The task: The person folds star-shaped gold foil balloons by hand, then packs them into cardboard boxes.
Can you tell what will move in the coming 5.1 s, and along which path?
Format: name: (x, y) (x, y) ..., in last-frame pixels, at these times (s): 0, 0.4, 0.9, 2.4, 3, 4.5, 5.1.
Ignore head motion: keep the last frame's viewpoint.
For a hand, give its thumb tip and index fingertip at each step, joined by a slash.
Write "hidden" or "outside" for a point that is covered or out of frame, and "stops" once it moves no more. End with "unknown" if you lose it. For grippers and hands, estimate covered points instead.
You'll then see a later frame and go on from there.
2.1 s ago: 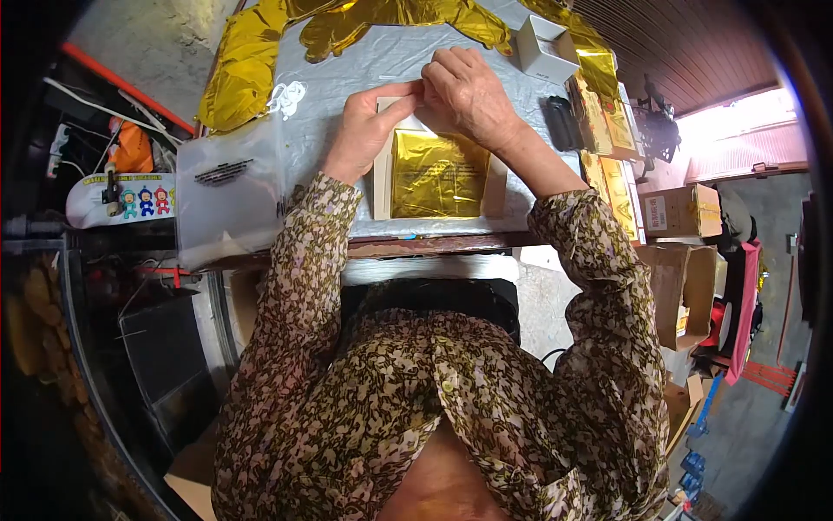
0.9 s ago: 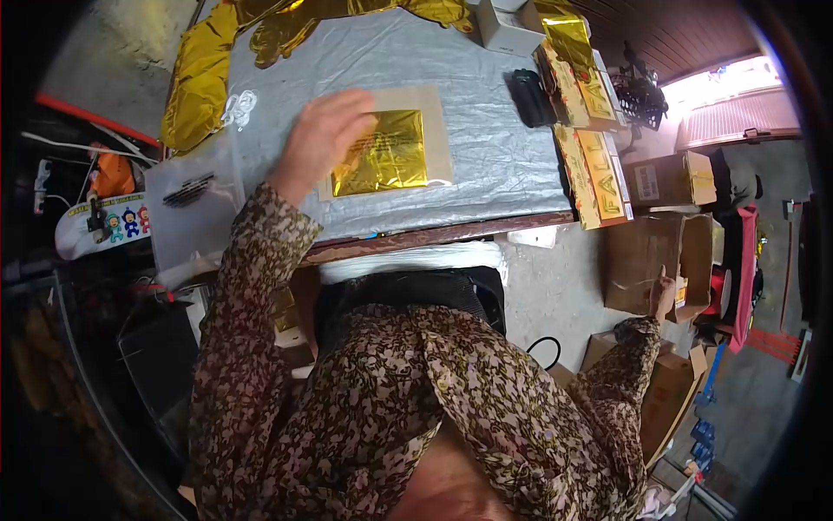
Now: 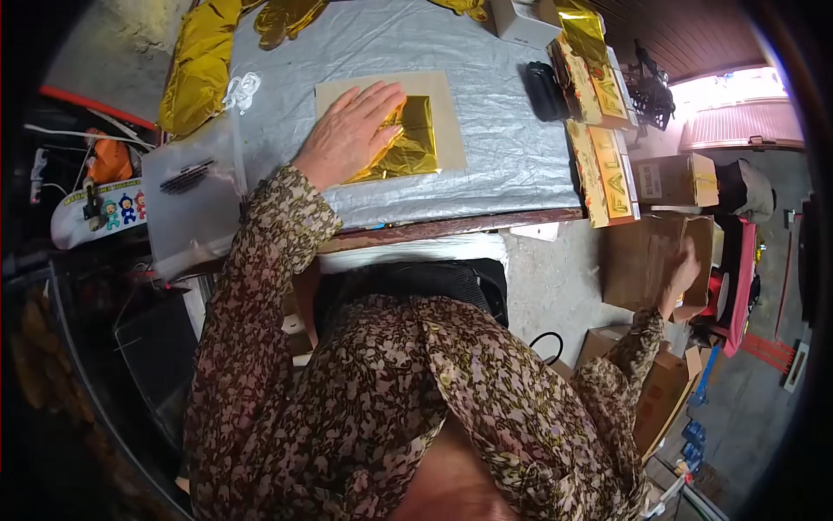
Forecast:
clear packet with folded gold foil and card: (392, 129) (392, 129) (392, 129) (385, 131) (383, 132) (379, 130) (244, 251)
left hand: (393, 130)/(401, 93) (395, 130)/(399, 92) (392, 125)/(387, 84) (327, 87)/(335, 78) (309, 114)/(334, 86) (308, 87)/(306, 70) (164, 259)/(175, 237)
right hand: (678, 240)/(680, 232) (446, 138)/(438, 116) (431, 132)/(426, 101) (431, 77)/(427, 69) (446, 104)/(429, 78) (424, 117)/(449, 79) (436, 110)/(441, 84)

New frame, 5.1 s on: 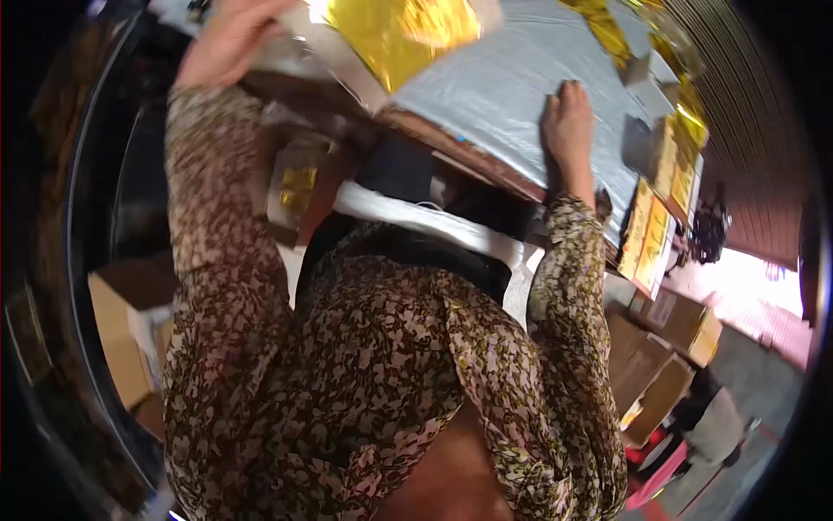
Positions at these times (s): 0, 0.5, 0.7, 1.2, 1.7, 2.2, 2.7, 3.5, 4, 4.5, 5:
clear packet with folded gold foil and card: (391, 29) (269, 240) (288, 213) (294, 198) stops
gold foil letter A balloon: (592, 20) (592, 20) (592, 20) (592, 20) (592, 20) (592, 20) (592, 20) outside outside outside outside
left hand: outside/(320, 3) (258, 235)/(254, 234) (273, 211)/(266, 205) (266, 173)/(265, 169) outside outside outside outside outside unknown
right hand: (553, 97)/(567, 83) (544, 120)/(553, 103) (545, 143)/(556, 121) (550, 145)/(562, 126) (557, 143)/(563, 124) (557, 141)/(564, 121) (563, 119)/(565, 99) (562, 16)/outside outside outside outside

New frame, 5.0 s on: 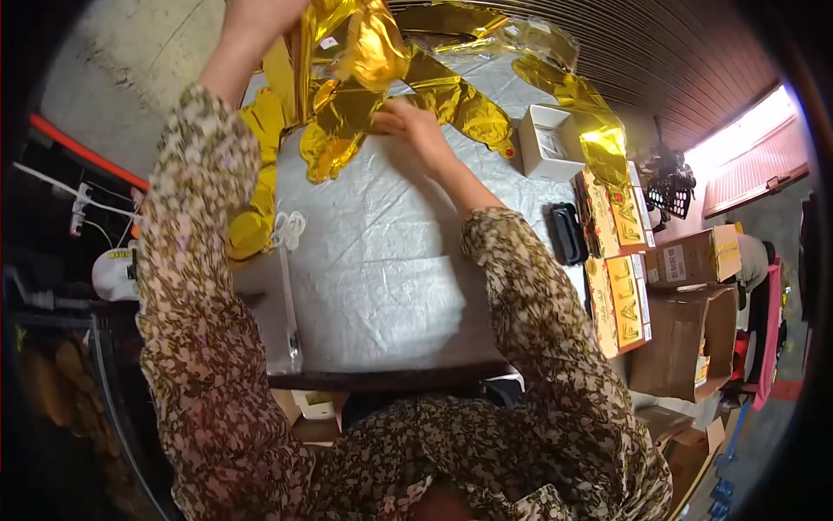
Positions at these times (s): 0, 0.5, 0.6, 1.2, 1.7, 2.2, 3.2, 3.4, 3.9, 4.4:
gold foil letter A balloon: (349, 46) (408, 248) (403, 256) (417, 275) (408, 227) stops
gold foil letter L balloon: (264, 143) (264, 143) (264, 143) (264, 143) (264, 143) (266, 158) (261, 155) (263, 150) (260, 149) (258, 165)
left hand: outside (399, 314)/(394, 305) (372, 320)/(374, 314) (358, 331)/(349, 302) (226, 236)/(218, 238) (234, 236)/(218, 240) (202, 187)/(205, 187) (201, 187)/(216, 188) (203, 205)/(216, 192) (210, 257)/(211, 234)
right hand: (399, 101)/(382, 103) (508, 236)/(495, 234) (520, 250)/(512, 249) (506, 301)/(512, 266) (483, 297)/(483, 254) (332, 278)/(298, 241) (218, 247)/(224, 214) (222, 226)/(233, 214) (221, 224)/(236, 212) (245, 182)/(243, 175)

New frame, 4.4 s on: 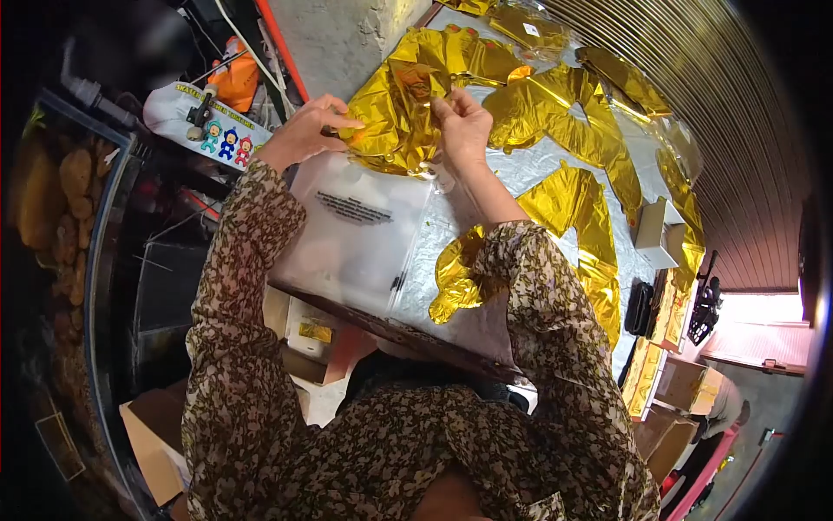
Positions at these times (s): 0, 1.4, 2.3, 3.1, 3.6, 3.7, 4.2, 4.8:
gold foil letter L balloon: (406, 89) (410, 92) (421, 76) (432, 66) (508, 15) (537, 26) (648, 162) (517, 232)
left hand: (340, 145)/(360, 123) (376, 90)/(373, 85) (418, 96)/(403, 113) (438, 108)/(425, 104) (454, 92)/(466, 77) (446, 90)/(459, 79) (530, 146)/(549, 212) (491, 244)/(492, 240)
right hand: (434, 100)/(434, 92) (417, 105)/(417, 110) (412, 115)/(414, 110) (464, 31)/(459, 27) outside outside (711, 235)/(706, 206) (564, 294)/(584, 259)

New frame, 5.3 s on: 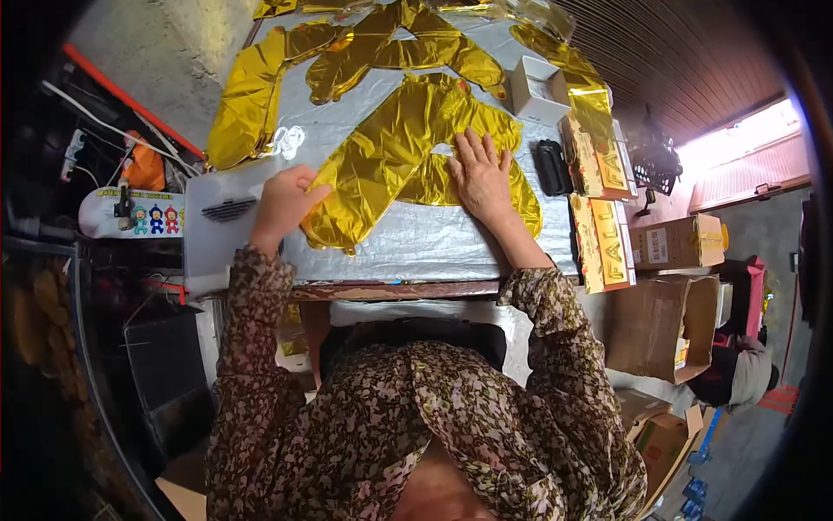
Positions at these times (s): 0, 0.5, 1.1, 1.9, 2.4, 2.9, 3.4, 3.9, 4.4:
gold foil letter L balloon: (384, 150) (368, 165) (368, 160) (366, 159) (397, 115) stops
gold foil letter F balloon: (582, 81) (582, 81) (582, 81) (582, 81) (582, 81) (582, 81) (583, 91) (590, 90) (588, 104)
left hand: (329, 191)/(319, 182) (316, 215)/(295, 212) (306, 208)/(295, 206) (301, 209)/(288, 201) (384, 173)/(384, 161) (554, 180)/(549, 171) (588, 130)/(596, 117) (605, 118)/(610, 118) (613, 117)/(592, 110)
right hand: (451, 162)/(460, 135) (439, 170)/(444, 139) (439, 158)/(445, 130) (435, 154)/(442, 126) (447, 151)/(459, 122) (608, 122)/(618, 125) (610, 98)/(610, 98) (623, 106)/(618, 115) (617, 114)/(617, 115)

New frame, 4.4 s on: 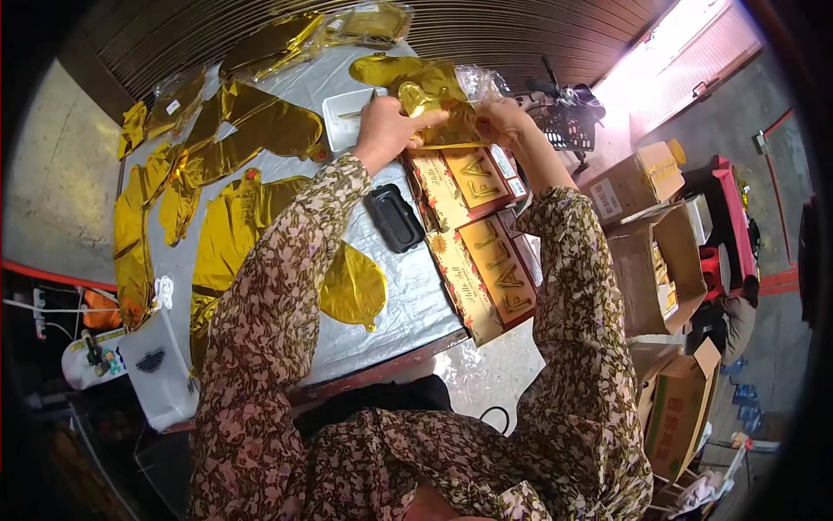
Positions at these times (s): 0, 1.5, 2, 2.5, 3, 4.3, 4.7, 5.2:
gold foil letter F balloon: (436, 104) (289, 18) (169, 124) (282, 270) (297, 279) (297, 308) (294, 306) (295, 270)
left hand: (444, 120)/(420, 123) outside (133, 127)/(139, 109) (296, 372)/(300, 359) (304, 421)/(305, 412) (289, 419)/(289, 409) (287, 419)/(286, 409) (292, 397)/(287, 384)
right hand: (466, 104)/(468, 104) (457, 91)/(463, 99) (438, 79)/(452, 72) (291, 289)/(303, 285) (335, 282)/(333, 285) (295, 305)/(268, 269) (295, 301)/(289, 295) (277, 221)/(290, 185)

